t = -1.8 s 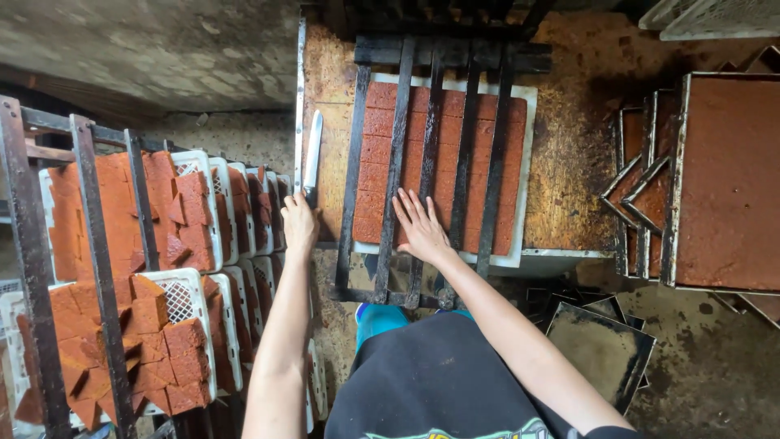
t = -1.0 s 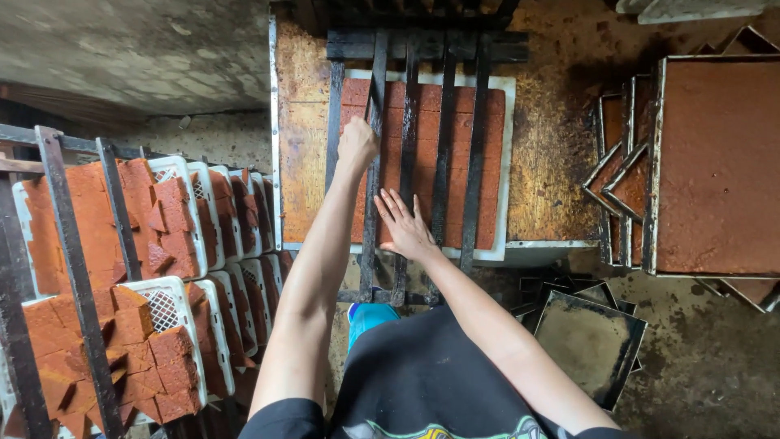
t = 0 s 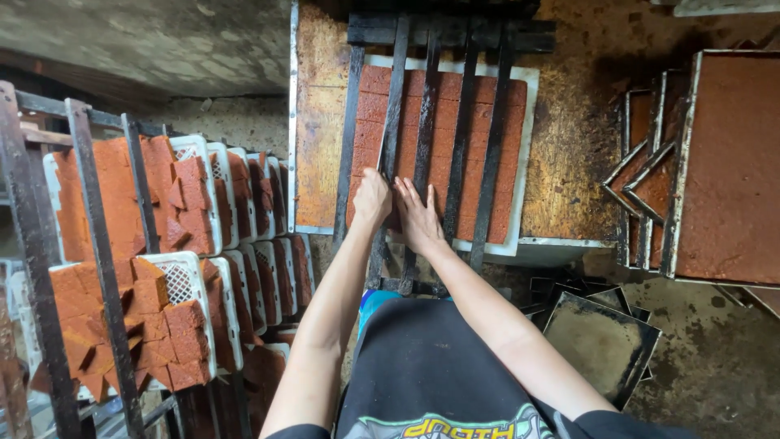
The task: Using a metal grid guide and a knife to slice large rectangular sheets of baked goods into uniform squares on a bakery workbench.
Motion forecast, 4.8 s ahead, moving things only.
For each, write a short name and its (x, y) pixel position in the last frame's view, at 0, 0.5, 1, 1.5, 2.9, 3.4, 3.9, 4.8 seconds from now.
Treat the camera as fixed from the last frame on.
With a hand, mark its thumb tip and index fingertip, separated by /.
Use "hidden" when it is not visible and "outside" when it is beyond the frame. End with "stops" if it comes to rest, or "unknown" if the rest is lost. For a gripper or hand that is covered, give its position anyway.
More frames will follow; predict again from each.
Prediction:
long kitchen knife: (381, 152) (373, 220) (362, 273) (362, 153) (360, 271) (398, 120) (416, 95) (406, 167)
left hand: (385, 172)/(365, 164) (373, 247)/(367, 253) (363, 299)/(358, 304) (366, 190)/(362, 195) (358, 303)/(352, 312) (400, 155)/(392, 159) (419, 110)/(402, 101) (407, 189)/(400, 196)
right hand: (390, 230)/(394, 187) (383, 232)/(391, 188) (382, 228)/(390, 185) (388, 230)/(393, 184) (383, 228)/(388, 184) (427, 242)/(428, 190) (422, 234)/(428, 188) (428, 221)/(425, 191)

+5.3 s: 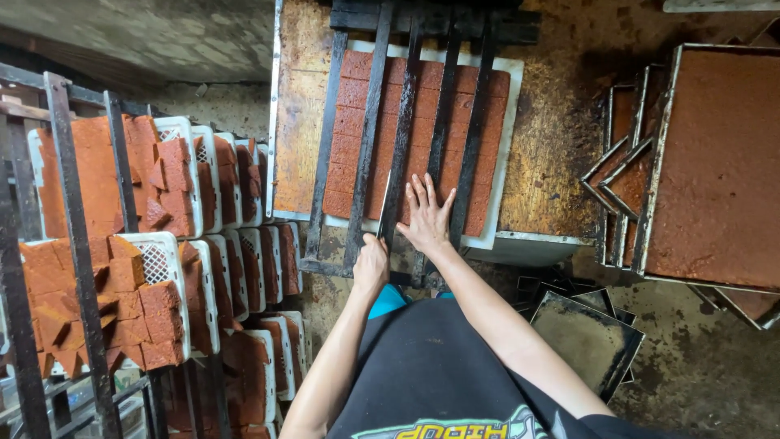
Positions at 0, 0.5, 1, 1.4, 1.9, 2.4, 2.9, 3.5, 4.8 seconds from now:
long kitchen knife: (384, 210) (372, 260) (374, 148) (405, 78) (377, 225) (398, 163) (437, 82) (432, 117) (407, 249)
left hand: (383, 238)/(376, 245) (370, 292)/(364, 300) (377, 188)/(372, 196) (405, 97)/(397, 97) (375, 266)/(373, 256) (402, 200)/(393, 203) (442, 111)/(433, 108) (428, 134)/(415, 124) (406, 286)/(399, 291)
right hand: (396, 226)/(407, 185) (397, 221)/(407, 182) (398, 223)/(409, 181) (401, 224)/(411, 182) (397, 227)/(406, 185) (427, 223)/(426, 176) (434, 234)/(442, 176) (432, 234)/(440, 178) (428, 228)/(435, 178)

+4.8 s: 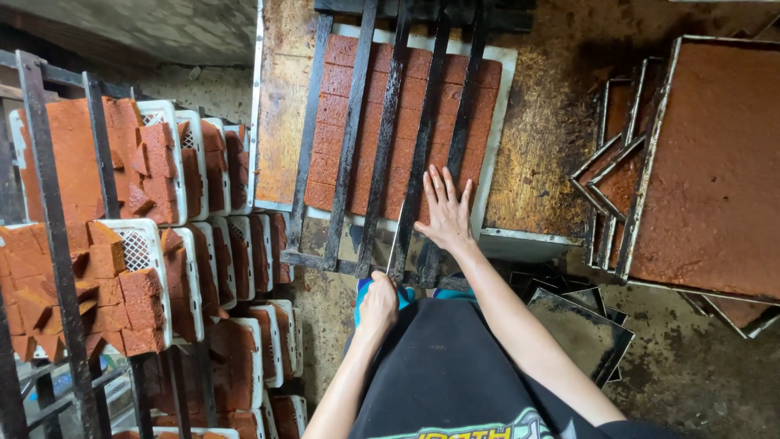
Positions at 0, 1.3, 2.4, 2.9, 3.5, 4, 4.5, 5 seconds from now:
long kitchen knife: (394, 244) (422, 109) (420, 157) (456, 78) (444, 147) (424, 227) (412, 262) (401, 279)
left hand: (391, 282)/(385, 286) (418, 148)/(415, 139) (424, 195)/(412, 198) (459, 107)/(452, 103) (449, 170)/(427, 157) (417, 264)/(403, 254) (399, 296)/(392, 290) (388, 303)/(385, 313)
right hand: (415, 224)/(423, 173) (420, 224)/(429, 173) (446, 229)/(456, 174) (448, 235)/(459, 181) (449, 231)/(460, 182) stops

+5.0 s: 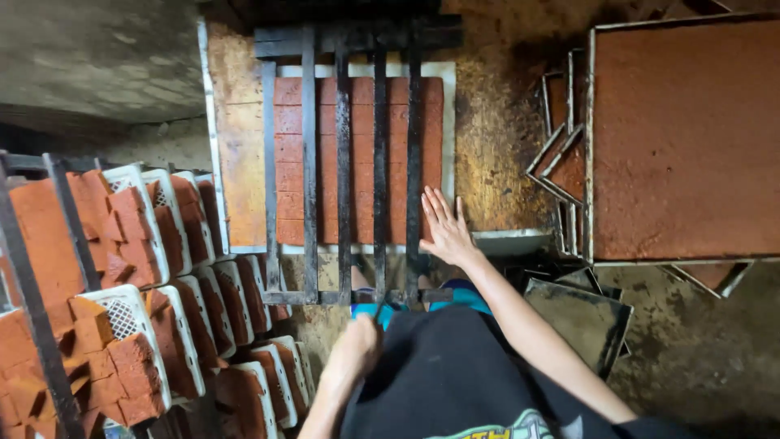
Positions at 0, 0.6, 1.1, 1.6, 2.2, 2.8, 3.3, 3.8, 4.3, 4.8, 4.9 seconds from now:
long kitchen knife: (381, 300) (409, 91) (402, 194) (393, 281) (258, 257) (104, 271) (103, 230) (225, 197) (283, 186) (237, 164) (228, 161)
black metal grid guide: (344, 161) (344, 161) (344, 161) (344, 161) (344, 161) (326, 163) (308, 92) outside stops
left hand: (371, 327)/(371, 337) (417, 113)/(411, 117) (406, 228)/(397, 215) (387, 322)/(378, 325) (273, 294)/(276, 309) (147, 311)/(162, 324) (139, 261)/(148, 272) (236, 243)/(228, 239) (288, 222)/(275, 227) (259, 188)/(259, 202) (256, 183)/(254, 197)
right hand: (417, 243)/(421, 195) (424, 242)/(426, 192) (420, 245)/(423, 194) (418, 241)/(418, 191) (379, 263)/(353, 219) (330, 315)/(284, 323) unknown

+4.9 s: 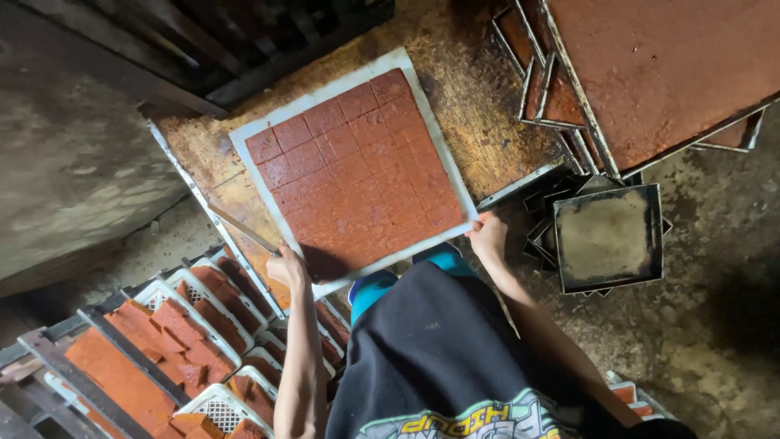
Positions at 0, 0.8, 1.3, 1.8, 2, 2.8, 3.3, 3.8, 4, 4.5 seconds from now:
long kitchen knife: (247, 233) (448, 196) (440, 207) (438, 209) (440, 208) (431, 222) (430, 215) (423, 196) (435, 178) (441, 176)
brown cake slab on white board: (356, 173) (356, 156) stops
left hand: (282, 239)/(286, 252) (427, 231)/(419, 232) (425, 231)/(417, 231) (421, 235)/(411, 222) (420, 235)/(412, 221) (412, 249)/(405, 251) (416, 246)/(407, 250) (412, 227)/(401, 231) (420, 212)/(408, 216) (434, 197)/(417, 189)
right hand: (470, 227)/(474, 222) (465, 193)/(482, 186) (454, 188)/(475, 183) (455, 188)/(477, 184) (457, 188)/(478, 182) (460, 185)/(480, 177) (462, 181)/(480, 178) (463, 176)/(486, 170) (463, 183)/(478, 168) (437, 189)/(449, 167)

